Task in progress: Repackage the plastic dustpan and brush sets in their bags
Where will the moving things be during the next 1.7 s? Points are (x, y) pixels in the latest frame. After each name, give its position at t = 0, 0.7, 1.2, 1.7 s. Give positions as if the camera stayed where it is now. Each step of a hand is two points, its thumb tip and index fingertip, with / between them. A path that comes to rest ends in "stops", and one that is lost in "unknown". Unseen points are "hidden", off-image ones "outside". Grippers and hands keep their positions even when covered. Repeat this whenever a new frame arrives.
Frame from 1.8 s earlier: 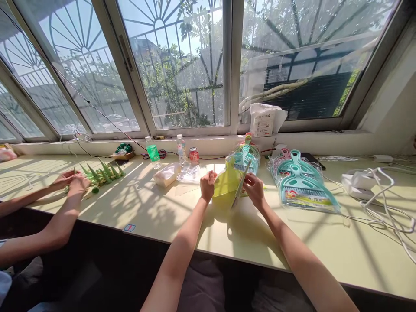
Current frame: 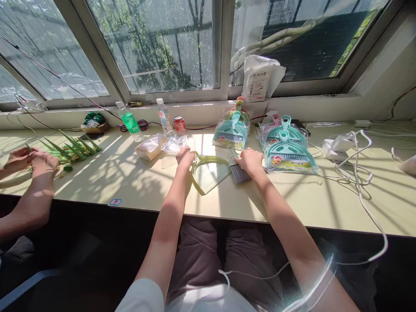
lime green dustpan: (210, 172) (222, 178) (222, 175) (221, 174)
small green hand brush: (239, 172) (227, 180) (227, 178) (225, 177)
left hand: (192, 153)/(193, 152) (212, 152)/(211, 154) (215, 156)/(211, 154) (212, 152)/(208, 148)
right hand: (237, 158)/(242, 158) (221, 163)/(223, 163) (218, 164)/(220, 165) (218, 162)/(219, 163)

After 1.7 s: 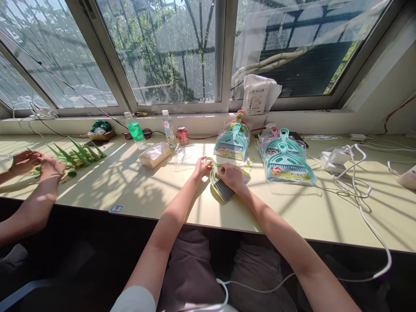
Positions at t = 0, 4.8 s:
lime green dustpan: (222, 184) (219, 162)
small green hand brush: (226, 186) (222, 161)
colorful printed label card: (247, 165) (227, 163)
clear plastic bag: (189, 156) (176, 165)
left hand: (214, 161)/(210, 157) (191, 163)/(194, 165)
right hand: (220, 172)/(221, 172) (227, 163)/(231, 161)

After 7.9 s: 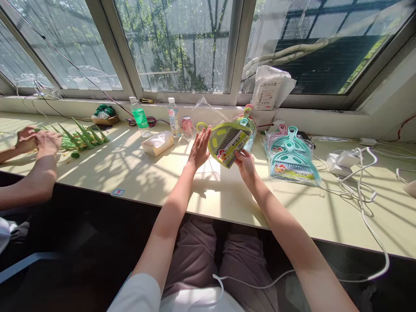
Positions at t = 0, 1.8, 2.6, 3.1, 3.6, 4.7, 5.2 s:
clear plastic bag: (209, 121) (219, 136) (223, 137) (223, 135) (229, 134) (227, 136) (231, 135)
left hand: (206, 149)/(212, 128) (216, 146)/(218, 138) (218, 142)/(218, 135) (210, 136)/(217, 136) (222, 144)/(224, 136) (219, 145)/(215, 135) (223, 146)/(219, 138)
right hand: (232, 150)/(235, 149) (226, 154)/(233, 154) (229, 152)/(232, 153) (227, 153)/(231, 151) (230, 150)/(233, 149) (230, 151)/(232, 149) (239, 144)/(238, 148)

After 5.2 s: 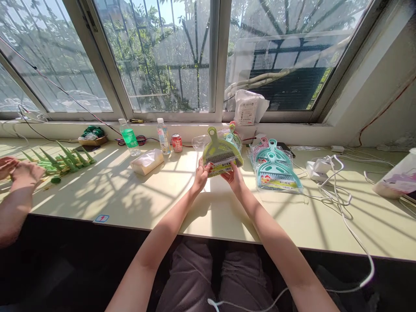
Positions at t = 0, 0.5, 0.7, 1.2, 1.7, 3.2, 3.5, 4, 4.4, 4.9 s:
lime green dustpan: (220, 153) (223, 156) (230, 155) (223, 154) (222, 156) (208, 162) (216, 157) stops
small green hand brush: (220, 155) (223, 157) (231, 156) (225, 154) (223, 157) (209, 161) (217, 156) stops
colorful printed label card: (222, 165) (224, 165) (232, 164) (225, 162) (225, 166) (212, 170) (219, 165) stops
clear plastic bag: (218, 152) (221, 154) (228, 155) (224, 155) (222, 159) (210, 164) (216, 159) (219, 159) stops
left hand: (212, 162)/(207, 154) (222, 174)/(218, 161) (224, 175)/(223, 167) (220, 169)/(222, 166) unknown
right hand: (226, 160)/(226, 163) (225, 165)/(231, 163) (230, 163)/(237, 163) (225, 162)/(230, 157) (224, 164)/(228, 161) (212, 172)/(217, 165) (217, 167)/(222, 159) stops

